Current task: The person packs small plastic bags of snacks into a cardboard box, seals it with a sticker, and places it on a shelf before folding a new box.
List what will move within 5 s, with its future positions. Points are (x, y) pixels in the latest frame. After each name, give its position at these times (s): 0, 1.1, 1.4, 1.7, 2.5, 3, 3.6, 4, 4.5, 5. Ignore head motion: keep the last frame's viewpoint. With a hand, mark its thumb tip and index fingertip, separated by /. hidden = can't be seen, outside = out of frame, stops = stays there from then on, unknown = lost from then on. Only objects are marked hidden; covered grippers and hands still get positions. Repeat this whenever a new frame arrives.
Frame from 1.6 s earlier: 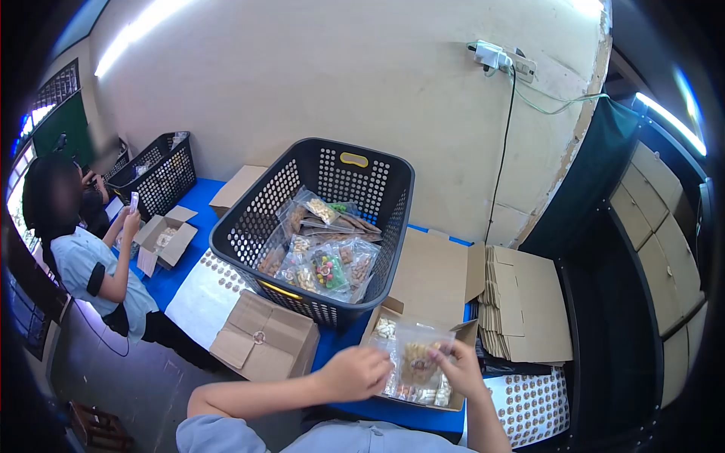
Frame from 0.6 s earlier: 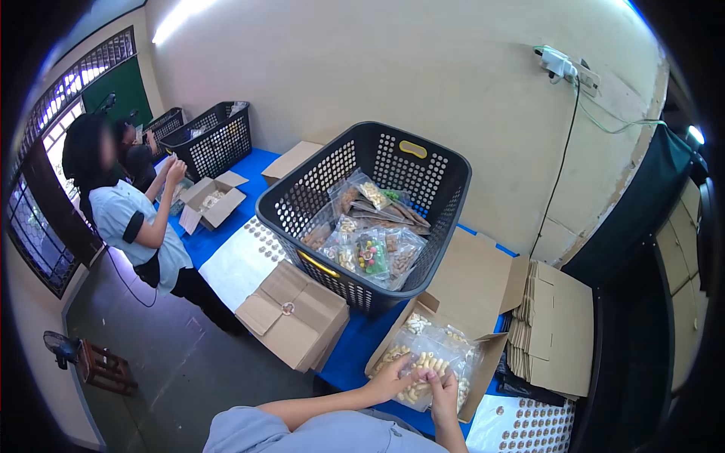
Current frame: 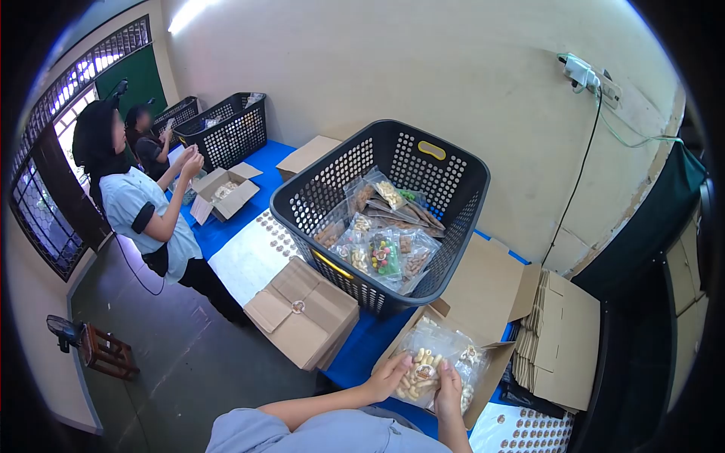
clear bag of yellow snacks: (423, 373) (424, 386) (419, 385) (439, 375) (460, 377) (451, 368) (455, 371) (454, 363) (442, 380) (456, 369)
left hand: (417, 369)/(417, 356) (430, 375)/(431, 374) (424, 370)/(432, 368) (439, 387)/(449, 349) (438, 369)/(447, 353) (449, 368)/(453, 360) (449, 373)/(455, 362) (448, 362)/(454, 349) (446, 364)/(446, 359) (447, 369)/(455, 346)
right hand: (438, 365)/(436, 358) (439, 376)/(434, 374) (448, 378)/(436, 373) (457, 368)/(454, 352) (484, 359)/(474, 351) (456, 360)/(476, 346) (488, 355)/(481, 349) (463, 361)/(459, 348) (461, 370)/(454, 368) (464, 374)/(468, 352)

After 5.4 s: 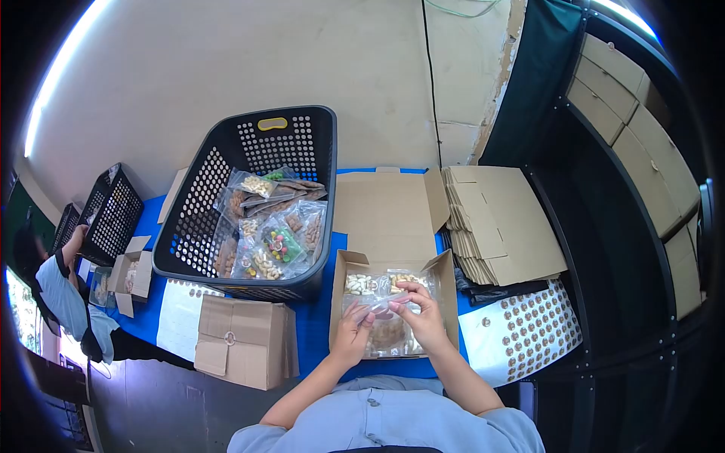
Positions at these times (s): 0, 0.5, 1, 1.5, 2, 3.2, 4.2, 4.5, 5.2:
clear bag of yellow snacks: (385, 325) (392, 313) (406, 311) (435, 318) (432, 322) (387, 330) (384, 331) (384, 332) (370, 330)
left hand: (373, 315)/(380, 312) (381, 316)/(379, 290) (379, 315)/(387, 307) (388, 331)/(391, 320) (353, 331)/(363, 327) (349, 336)/(359, 325) (372, 332)/(375, 315) (374, 337)/(377, 317) (358, 328)/(354, 302)
right hand: (392, 307)/(392, 303) (401, 307)/(394, 296) (419, 287)/(413, 290) (455, 281)/(453, 279) (446, 286)/(443, 284) (389, 327)/(411, 293) (402, 331)/(400, 318) (409, 333)/(409, 323) (372, 340)/(366, 328)

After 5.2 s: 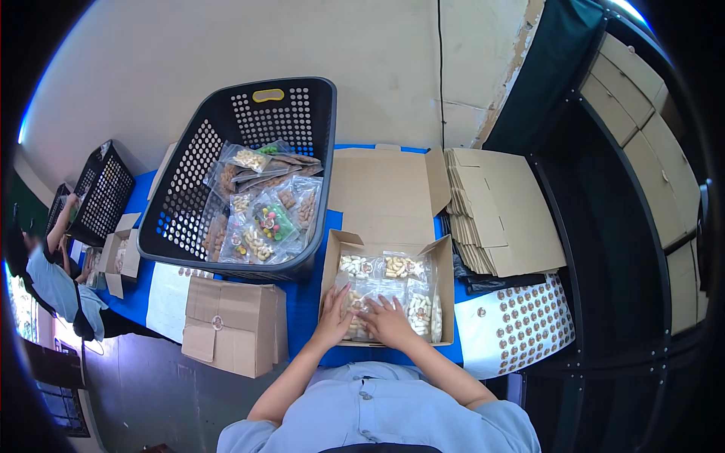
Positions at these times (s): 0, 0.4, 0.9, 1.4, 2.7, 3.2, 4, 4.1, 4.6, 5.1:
clear bag of yellow snacks: (362, 316) (370, 317) (385, 317) stops
left hand: (350, 314)/(348, 286) (350, 310)/(346, 283) (367, 328)/(363, 298) (380, 329)/(384, 309) (382, 333)/(388, 313) (289, 323)/(297, 305) (236, 204)/(217, 174) (238, 207)/(214, 170) (260, 222)/(226, 171) (250, 216)/(218, 171)
right hand: (365, 327)/(358, 314) (393, 311)/(393, 298) (397, 316)/(409, 294) (403, 314)/(409, 296) (407, 317)/(411, 296) (383, 279)/(381, 254) (249, 203)/(234, 164) (255, 212)/(237, 162) (258, 218)/(253, 153) (261, 215)/(253, 153)

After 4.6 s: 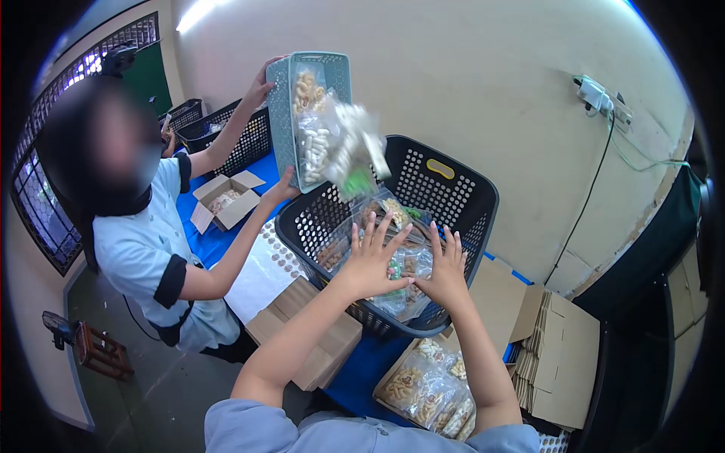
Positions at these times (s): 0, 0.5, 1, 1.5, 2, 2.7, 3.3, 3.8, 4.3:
clear bag of curved yellow snacks: hidden hidden hidden (349, 263) (446, 209) (470, 377) (451, 375) (445, 369) (441, 368)
left hand: (410, 283)/(410, 227) (404, 272)/(402, 222) (363, 221)/(359, 185) (355, 228)/(350, 194) (356, 200)/(355, 187) (461, 384)/(463, 373) (445, 373)/(447, 364) (440, 370)/(442, 360) (440, 372)/(439, 360)
right hand: (406, 277)/(434, 225) (409, 276)/(435, 225) (394, 236)/(388, 205) (368, 276)/(353, 274) (448, 238)/(452, 224) (470, 385)/(482, 370) (449, 417)/(465, 408) (469, 409)/(483, 400) (453, 410)/(471, 405)

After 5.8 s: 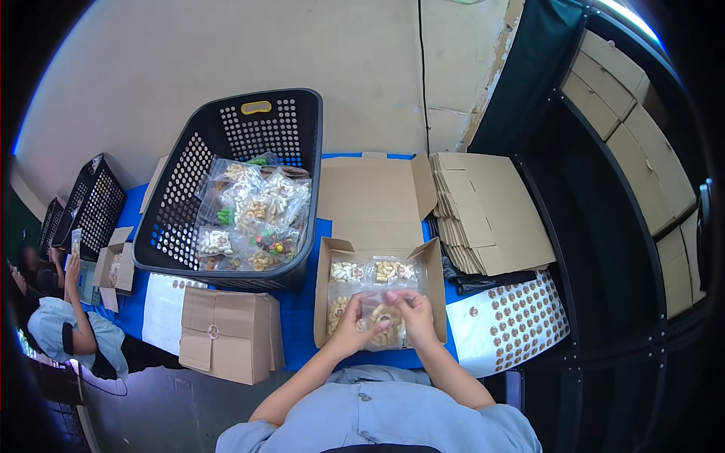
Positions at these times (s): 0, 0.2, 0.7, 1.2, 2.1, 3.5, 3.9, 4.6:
clear bag of curved yellow snacks: (383, 318) (368, 321) (381, 313) (394, 321) (426, 285) (408, 312) (409, 315) (411, 320)
left hand: (384, 321)/(376, 299) (360, 304)/(363, 301) (383, 319)/(384, 294) (380, 319)/(390, 300) (382, 301)/(387, 278) (383, 284)/(377, 263) (378, 289)/(378, 270) (359, 286)/(359, 271)
right hand: (393, 295)/(388, 292) (383, 314)/(373, 309) (376, 315)/(389, 285) (401, 307)/(395, 297) (453, 263)/(449, 262) (401, 281)/(398, 272) (402, 280)/(404, 276) (382, 276)/(389, 256)

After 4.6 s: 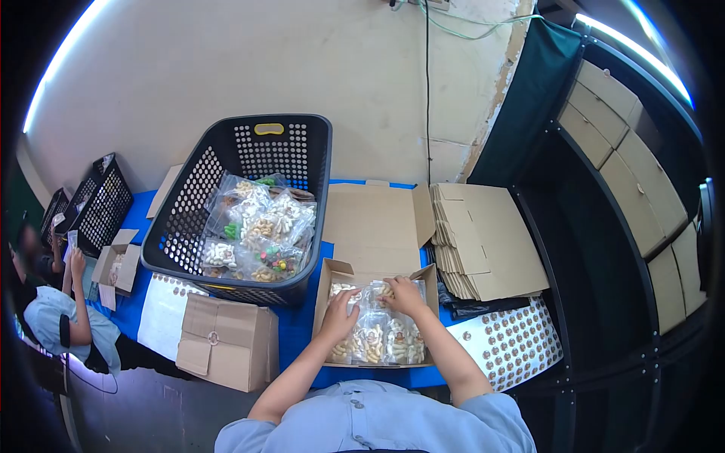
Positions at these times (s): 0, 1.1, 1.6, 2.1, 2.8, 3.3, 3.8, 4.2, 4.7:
clear bag of white snacks: hidden (281, 212) (281, 216) (244, 171) (391, 277) (407, 285) (398, 302) (383, 309) (395, 300)
clear bag of golden snacks: (258, 230) (234, 227) (230, 237) (239, 249) stops
left hand: (357, 306)/(359, 291) (223, 195)/(225, 191) (221, 199)/(221, 196) (238, 185)/(231, 173) (385, 279)/(380, 261) (397, 280)/(397, 271) (399, 303)/(398, 286) (370, 298)/(376, 292) (392, 300)/(393, 297)
right hand: (380, 298)/(387, 280) (290, 208)/(290, 204) (267, 212)/(271, 213) (279, 161)/(267, 186) (410, 278)/(399, 269) (415, 283)/(402, 277) (416, 283)/(412, 279) (410, 299)/(392, 295) (399, 289)/(411, 274)

